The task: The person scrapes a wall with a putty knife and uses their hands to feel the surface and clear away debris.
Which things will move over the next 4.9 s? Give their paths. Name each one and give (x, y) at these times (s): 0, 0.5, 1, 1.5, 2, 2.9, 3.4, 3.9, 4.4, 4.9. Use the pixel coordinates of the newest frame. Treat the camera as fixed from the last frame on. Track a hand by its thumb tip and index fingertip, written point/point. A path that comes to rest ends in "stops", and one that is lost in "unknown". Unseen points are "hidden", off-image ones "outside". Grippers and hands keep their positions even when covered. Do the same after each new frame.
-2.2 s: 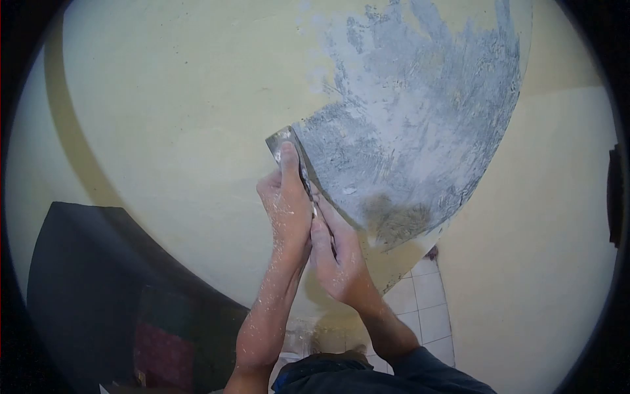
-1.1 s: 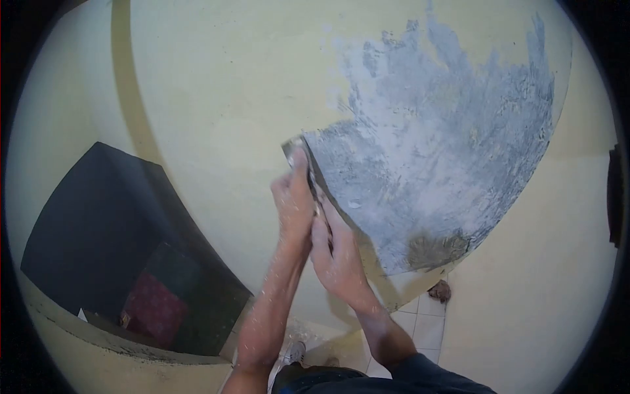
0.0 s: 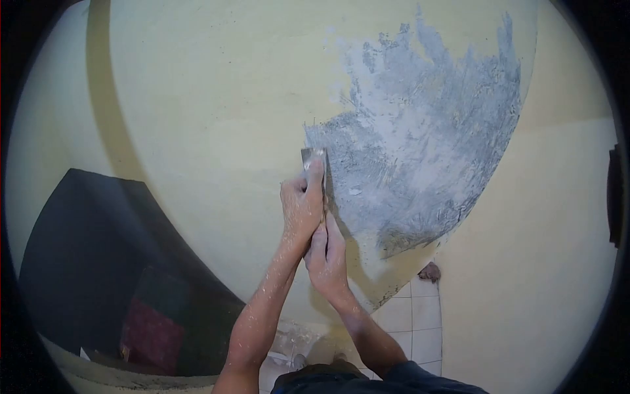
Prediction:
metal putty knife with wooden handle: (323, 201) (323, 167) (319, 167) (315, 310) (342, 336) (338, 338) (315, 267) (320, 228) (313, 221) (307, 227)
left hand: (316, 157)/(316, 195) (315, 128)/(314, 168) (310, 123)/(316, 164) (317, 302)/(319, 306) (311, 322)/(311, 326) (311, 310)/(311, 313) (292, 260)/(304, 260) (312, 201)/(328, 222) (306, 199)/(322, 221) (302, 199)/(316, 225)
right hand: (316, 219)/(313, 202) (318, 204)/(311, 189) (315, 198)/(313, 180) (313, 322)/(310, 316) (362, 335)/(354, 333) (342, 345)/(331, 342) (312, 283)/(318, 265) (324, 249)/(322, 251) (315, 241)/(319, 228) (312, 246)/(308, 251)

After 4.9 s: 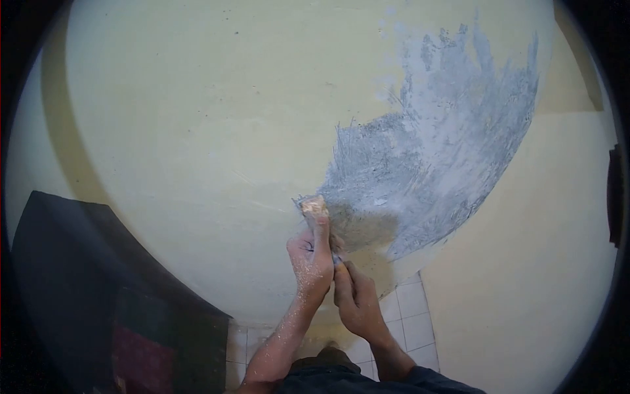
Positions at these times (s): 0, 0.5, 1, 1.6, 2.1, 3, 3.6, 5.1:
metal putty knife with wooden handle: (332, 248) (340, 232) (343, 241) (356, 230) (432, 270) (395, 223) (365, 209) (395, 239)
left hand: (324, 217)/(341, 244) (332, 203)/(348, 228) (336, 215)/(348, 239) (205, 168)/(226, 184) outside (242, 182)/(272, 145) (242, 199)/(256, 178) (230, 197)/(237, 173)
right hand: (341, 270)/(333, 275) (346, 260)/(345, 239) (347, 260)/(347, 235) (373, 255)/(365, 217) (465, 272)/(473, 258) (474, 244)/(446, 252) (456, 223)/(425, 234) (475, 288)/(446, 295)

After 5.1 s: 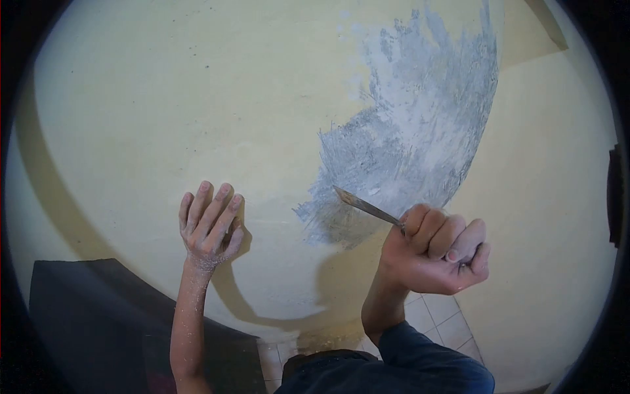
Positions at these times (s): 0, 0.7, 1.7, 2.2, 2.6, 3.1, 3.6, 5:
metal putty knife with wooden handle: (396, 222) (372, 222) (357, 215) (362, 215) (370, 224) (348, 219) (330, 221) (331, 218)
right hand: (478, 246)/(454, 260) (464, 237)/(419, 254) (432, 229)/(407, 239) (441, 235)/(408, 248) (456, 258)/(418, 266) (421, 240)/(385, 250) (406, 249)/(379, 258) (419, 239)/(380, 248)

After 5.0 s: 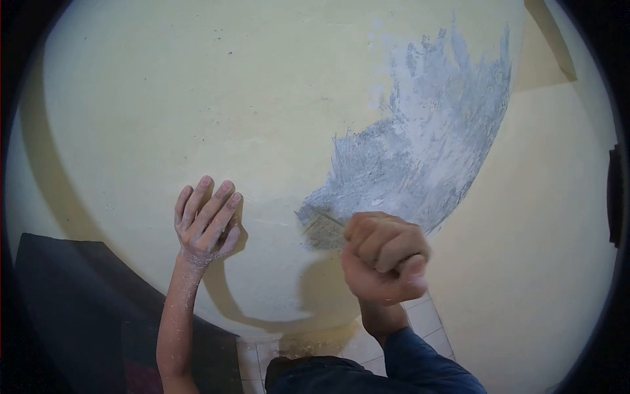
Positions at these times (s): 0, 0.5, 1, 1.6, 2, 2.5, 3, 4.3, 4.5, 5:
metal putty knife with wooden handle: (344, 226) (356, 228) (380, 248) (446, 361) (339, 323) (329, 255) (325, 263) (320, 261) stops
left hand: (230, 216)/(237, 194) (229, 216)/(236, 193) (230, 218)/(234, 193) (267, 280)/(267, 272) (304, 308)/(317, 303) (304, 234)/(321, 239) (301, 230)/(317, 247) (304, 227)/(313, 251) (302, 223)/(313, 247) (298, 224)/(311, 245)
right hand: (430, 253)/(389, 260) (436, 250)/(399, 262) (461, 257)/(432, 270) (491, 370)/(468, 374) (403, 325)/(387, 329) (350, 273)/(342, 246) (333, 285)/(329, 253) (327, 287)/(323, 259) stops

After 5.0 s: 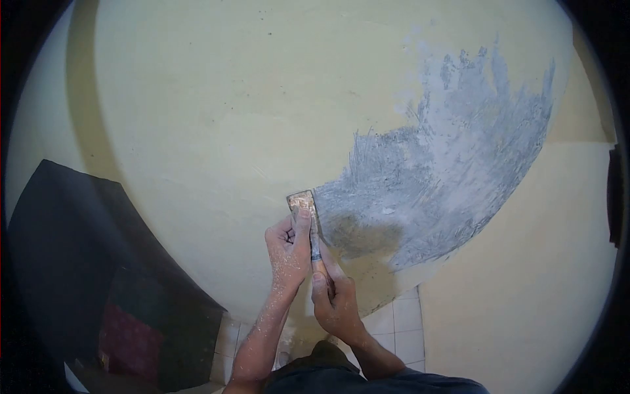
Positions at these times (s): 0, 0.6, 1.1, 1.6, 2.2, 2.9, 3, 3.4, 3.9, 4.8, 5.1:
metal putty knife with wooden handle: (314, 248) (316, 250) (314, 245) (315, 245) (320, 246) (315, 239) (319, 247) (312, 237) (312, 234) (314, 240) (314, 244)
left hand: (304, 211)/(312, 236) (306, 212)/(312, 236) (307, 210)/(311, 237) (310, 212)/(312, 240) (312, 209)/(318, 234) (308, 200)/(314, 228) (309, 210)/(314, 237) (307, 200)/(315, 227) (305, 194)/(311, 223) (307, 203)/(313, 230) (306, 206)/(310, 232)
right hand: (319, 277)/(322, 250) (319, 274)/(320, 245) (316, 259)/(325, 222) (315, 263)/(322, 230) (319, 263)/(323, 230) (320, 257)/(327, 219) (321, 262)/(327, 224) (315, 257)/(327, 216) (316, 252)/(324, 212) (313, 259)/(326, 218) (313, 258)/(323, 218)

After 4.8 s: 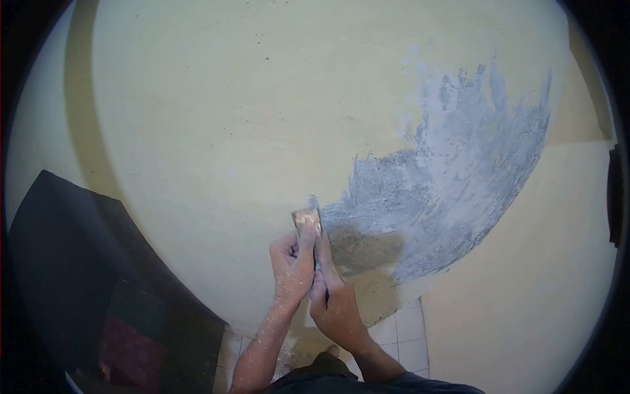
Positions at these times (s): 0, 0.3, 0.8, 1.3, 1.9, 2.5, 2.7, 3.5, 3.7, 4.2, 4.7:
metal putty knife with wooden handle: (316, 261) (315, 265) (312, 262) (311, 252) (326, 270) (321, 271) (322, 266) (325, 267) (321, 255) stops
left hand: (308, 225)/(314, 251) (307, 227)/(311, 253) (305, 221)/(313, 247) (303, 214)/(303, 243) (320, 232)/(316, 259) (315, 229)/(314, 254) (315, 223)/(313, 251) (315, 222)/(319, 247) (313, 217)/(317, 245) stops
right hand: (315, 280)/(327, 240) (315, 278)/(324, 240) (311, 277)/(323, 236) (314, 273)/(321, 237) (325, 283)/(331, 250) (322, 277)/(331, 243) (323, 279)/(329, 244) (322, 273)/(337, 232) (325, 274)/(338, 233) (324, 274)/(335, 232) (324, 267)/(328, 227)

